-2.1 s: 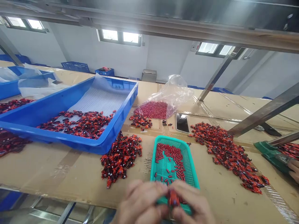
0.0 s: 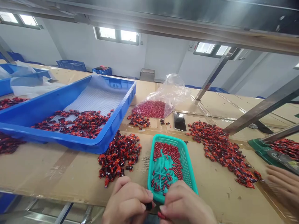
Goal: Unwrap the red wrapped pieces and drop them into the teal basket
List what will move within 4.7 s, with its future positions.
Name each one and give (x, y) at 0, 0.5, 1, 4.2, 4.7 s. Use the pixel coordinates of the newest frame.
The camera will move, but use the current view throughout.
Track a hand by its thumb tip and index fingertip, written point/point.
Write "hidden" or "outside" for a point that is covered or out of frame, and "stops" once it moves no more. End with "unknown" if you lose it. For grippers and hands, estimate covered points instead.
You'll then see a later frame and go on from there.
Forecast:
red and black plastic piece: (149, 206) (163, 198) (175, 191) hidden hidden
right hand: (157, 221)/(163, 221) outside/(145, 210) (172, 201)/(163, 182) (207, 152)/(210, 155) (168, 181)/(162, 172)

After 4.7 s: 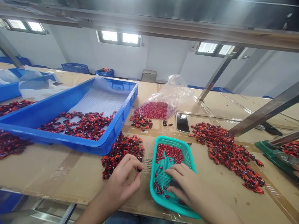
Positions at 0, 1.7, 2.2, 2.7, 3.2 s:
red and black plastic piece: (139, 169) (166, 223) (172, 192) hidden hidden
right hand: (171, 184)/(165, 175) outside/(153, 214) (173, 196)/(169, 188) unknown

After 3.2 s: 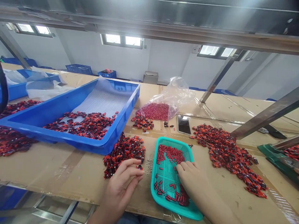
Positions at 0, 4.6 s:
right hand: (183, 168)/(178, 173) (171, 214)/(168, 204)

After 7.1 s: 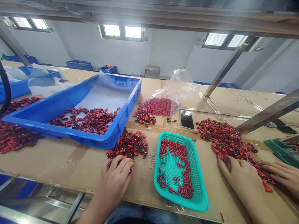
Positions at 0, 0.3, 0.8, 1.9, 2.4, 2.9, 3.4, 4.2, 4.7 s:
red and black plastic piece: hidden hidden (140, 180) hidden hidden (165, 198) hidden hidden hidden
red and black plastic piece: hidden hidden hidden hidden hidden hidden hidden (148, 176) (156, 191)
left hand: (128, 167)/(134, 166) (131, 169)/(138, 171) (134, 165)/(143, 177) unknown
right hand: (221, 158)/(225, 157) (187, 170)/(184, 165) (180, 170)/(178, 175) (163, 216)/(165, 212) (158, 219)/(158, 194) (169, 205)/(153, 202) (218, 155)/(220, 154) (180, 177)/(174, 177) (169, 183)/(173, 187)

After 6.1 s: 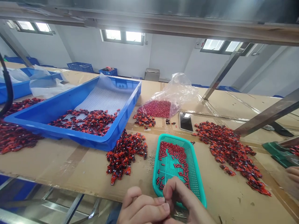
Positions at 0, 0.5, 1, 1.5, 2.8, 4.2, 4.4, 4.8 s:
red and black plastic piece: hidden hidden hidden hidden (149, 186) hidden (212, 166) hidden

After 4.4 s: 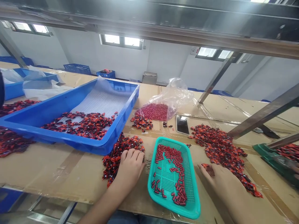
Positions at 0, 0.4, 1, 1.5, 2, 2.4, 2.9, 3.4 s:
red and black plastic piece: hidden hidden (151, 184) (158, 194) (162, 202) (190, 178) (204, 165) (209, 163)
left hand: (141, 159)/(144, 159) (142, 158)/(149, 156) (146, 185)/(147, 181) (152, 192)/(151, 206) (155, 201)/(156, 213) unknown
right hand: (200, 162)/(207, 174) (181, 168)/(179, 168) (173, 166)/(170, 170) (165, 199)/(160, 199) (166, 210)/(164, 199) unknown

